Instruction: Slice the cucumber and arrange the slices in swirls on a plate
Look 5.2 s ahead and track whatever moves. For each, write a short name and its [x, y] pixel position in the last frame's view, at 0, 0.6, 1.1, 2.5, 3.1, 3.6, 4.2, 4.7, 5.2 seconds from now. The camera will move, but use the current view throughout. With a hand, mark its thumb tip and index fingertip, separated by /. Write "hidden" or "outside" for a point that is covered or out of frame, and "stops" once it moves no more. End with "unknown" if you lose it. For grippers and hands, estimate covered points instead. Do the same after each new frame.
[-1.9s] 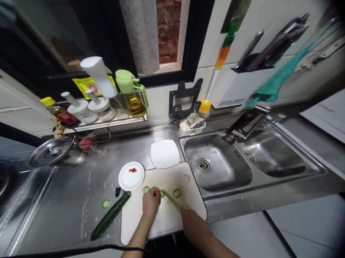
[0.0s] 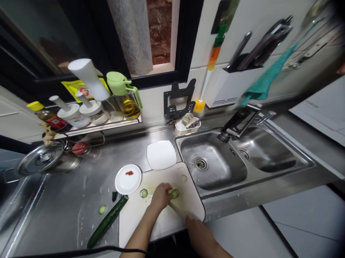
black-handled kitchen knife: [180, 212] [180, 213] [178, 207] [180, 210] [179, 211] [181, 213] [179, 210] [176, 205] [177, 208]
thin cucumber slice: [174, 193] [173, 194] [160, 194] [151, 192] hidden hidden hidden hidden hidden
thin cucumber slice: [177, 192] [177, 192] [177, 192] [177, 192] [177, 192] [177, 192] [167, 191] [160, 196] [160, 196]
left hand: [170, 195]/[172, 191] [168, 194]/[170, 194] [155, 194]/[157, 196] [149, 192]/[150, 194] [162, 190]/[162, 189] [175, 192]/[178, 191] [163, 190]/[167, 192] [155, 195]/[157, 198] [154, 196]/[157, 198]
right hand: [194, 226]/[186, 220] [195, 226]/[187, 221] [194, 223]/[184, 218] [196, 227]/[187, 218] [195, 228]/[186, 218] [195, 227]/[186, 219] [196, 227]/[186, 218] [191, 221]/[182, 214] unknown

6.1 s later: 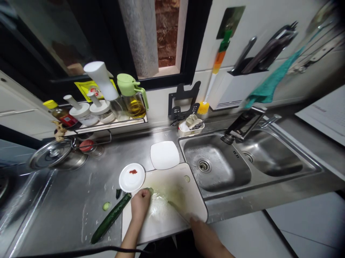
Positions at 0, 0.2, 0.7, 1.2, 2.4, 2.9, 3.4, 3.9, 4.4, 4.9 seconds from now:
black-handled kitchen knife: [182, 214] [182, 215] [188, 196] [191, 187] [187, 197] stops
square white plate: [165, 155] [165, 155] [165, 155] [165, 155] [164, 154] [166, 156] [169, 179] stops
left hand: [148, 192]/[149, 195] [143, 192]/[144, 194] [142, 196]/[143, 192] [143, 196]/[144, 191] [158, 164]/[154, 164] [158, 168]/[154, 165] [159, 194]/[157, 188] [159, 195]/[157, 189] [144, 194]/[142, 188] [144, 193]/[146, 188]
right hand: [200, 230]/[190, 221] [200, 229]/[189, 219] [198, 219]/[190, 201] [196, 204]/[194, 191] unknown

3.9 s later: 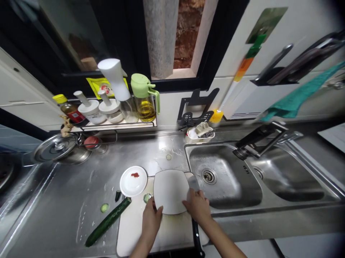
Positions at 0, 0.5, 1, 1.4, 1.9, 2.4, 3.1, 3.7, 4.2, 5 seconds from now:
thin cucumber slice: [147, 198] [147, 198] [147, 198] [151, 200] [166, 196] [169, 190] [170, 176] stops
left hand: [160, 205]/[158, 198] [144, 202]/[142, 195] [144, 201]/[146, 196] [150, 201]/[151, 200] [165, 192]/[164, 196] [170, 189]/[168, 187] [166, 172]/[169, 173] [167, 171]/[168, 172] [164, 171]/[166, 171] [144, 201]/[145, 193]
right hand: [186, 201]/[189, 195] [186, 202]/[189, 195] [186, 202]/[189, 195] [181, 200]/[180, 190] [170, 197]/[169, 199] [173, 194]/[172, 196] [174, 177]/[173, 178] [174, 176]/[172, 178] [175, 178]/[174, 180] [179, 209]/[177, 213]

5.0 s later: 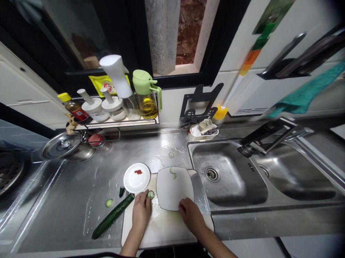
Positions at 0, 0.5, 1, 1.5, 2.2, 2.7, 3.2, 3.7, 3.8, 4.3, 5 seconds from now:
thin cucumber slice: hidden [151, 194] [167, 195] [171, 191] [172, 178] [172, 174] stops
left hand: [148, 197]/[148, 190] [149, 196]/[150, 196] [166, 192]/[165, 193] [170, 186]/[170, 188] [169, 181]/[170, 180] [168, 175]/[168, 174] [169, 176]/[169, 174] [168, 176]/[171, 177] [168, 176]/[171, 177] [150, 186]/[151, 184] [148, 198]/[151, 191]
right hand: [182, 205]/[180, 210] [180, 207]/[178, 211] [169, 193]/[168, 194] [175, 190]/[173, 192] [178, 176]/[176, 176] [176, 169]/[175, 171] [176, 168]/[175, 171] [175, 169]/[175, 171] [175, 169]/[175, 171] [183, 184]/[183, 186] [184, 203]/[182, 206]

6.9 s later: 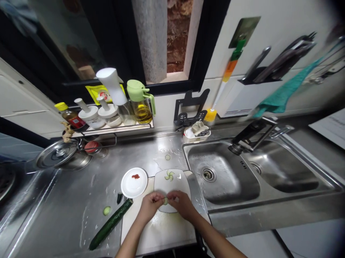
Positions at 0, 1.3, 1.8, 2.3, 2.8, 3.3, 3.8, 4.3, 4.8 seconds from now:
thin cucumber slice: [165, 200] [183, 187] stops
left hand: [165, 198]/[163, 200] [179, 190]/[180, 190] [179, 190]/[180, 189] [179, 189]/[181, 191] [179, 188]/[180, 190] [160, 194]/[161, 190] [146, 201]/[148, 197] [146, 201]/[147, 197] [145, 201]/[148, 192]
right hand: [170, 200]/[168, 199] [187, 183]/[186, 185] [186, 183]/[186, 186] [191, 197]/[186, 188] [190, 195]/[186, 186] [188, 197]/[185, 191] [185, 203]/[181, 198] [184, 204]/[181, 199] [183, 205]/[180, 202]

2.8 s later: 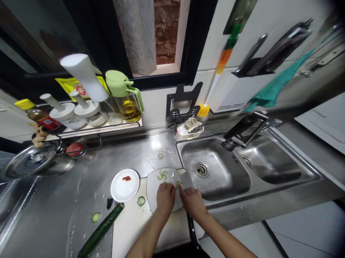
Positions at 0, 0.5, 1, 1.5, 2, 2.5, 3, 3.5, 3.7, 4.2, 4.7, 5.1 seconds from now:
thin cucumber slice: [141, 201] [141, 201] [141, 201] [141, 200] [141, 200] [142, 200] [142, 200] [160, 204] [164, 201] [174, 197] [176, 187] [177, 186]
left hand: [172, 187]/[174, 189] [152, 196]/[153, 191] [138, 204]/[140, 199] [138, 204]/[139, 199] [137, 203]/[140, 194] [137, 203]/[143, 195] [138, 205]/[140, 207] [158, 201]/[158, 202] [163, 195]/[163, 201] [175, 196]/[172, 195] [173, 186]/[174, 188] [173, 184]/[175, 187]
right hand: [183, 194]/[179, 185] [182, 197]/[178, 190] [179, 202]/[175, 197] [178, 204]/[174, 199] [177, 205]/[173, 202] [177, 205]/[174, 206] [173, 206]/[170, 205] [164, 202]/[162, 206] [168, 202]/[167, 205] [180, 202]/[177, 202] [181, 191]/[179, 193] [181, 190]/[179, 192]

